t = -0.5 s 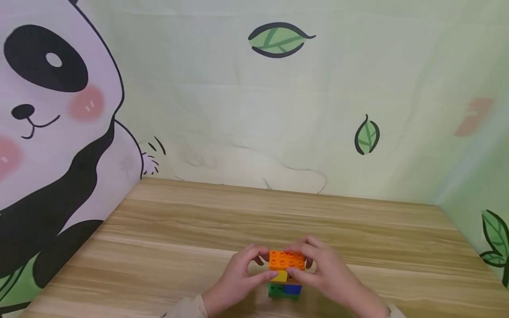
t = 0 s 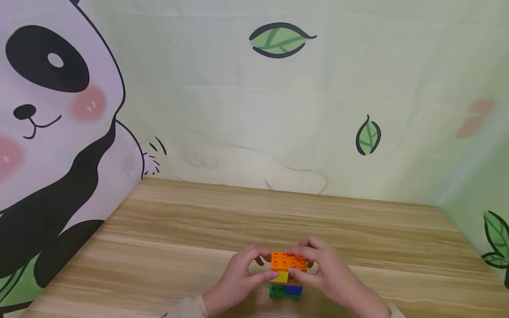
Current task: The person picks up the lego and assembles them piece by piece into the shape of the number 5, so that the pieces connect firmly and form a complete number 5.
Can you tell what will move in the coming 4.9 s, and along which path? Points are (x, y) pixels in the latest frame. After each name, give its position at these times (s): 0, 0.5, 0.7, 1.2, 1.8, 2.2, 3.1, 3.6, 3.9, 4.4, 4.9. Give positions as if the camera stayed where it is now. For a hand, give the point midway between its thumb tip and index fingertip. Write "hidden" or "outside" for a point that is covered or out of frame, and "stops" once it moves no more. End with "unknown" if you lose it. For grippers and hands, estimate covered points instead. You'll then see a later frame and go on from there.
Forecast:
right hand: (279, 254) (280, 255) (280, 255) (281, 255) (280, 255) (283, 253) (300, 249) (295, 270) (293, 271) (293, 273) (293, 275)

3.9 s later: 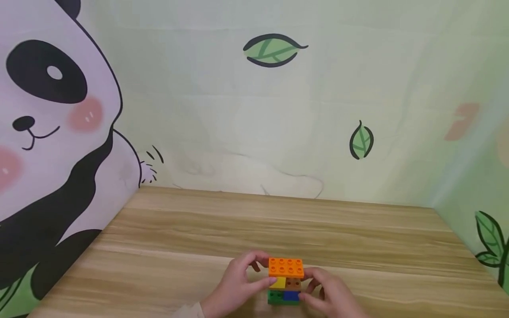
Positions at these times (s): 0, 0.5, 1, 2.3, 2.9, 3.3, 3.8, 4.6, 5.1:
orange flat lego plate: (285, 268) (286, 267) (286, 264) (285, 245) (284, 245) (283, 247) (283, 252) (284, 254) (284, 256)
green, blue, brown and yellow lego stack: (284, 291) (285, 291) (284, 293) (284, 278) (284, 277) (284, 278) (284, 280) stops
left hand: (271, 259) (271, 259) (271, 255) (270, 237) (270, 238) (270, 242) (270, 246) stops
right hand: (290, 275) (291, 276) (291, 279) (290, 262) (290, 261) (289, 263) (289, 265) (288, 267) (287, 268)

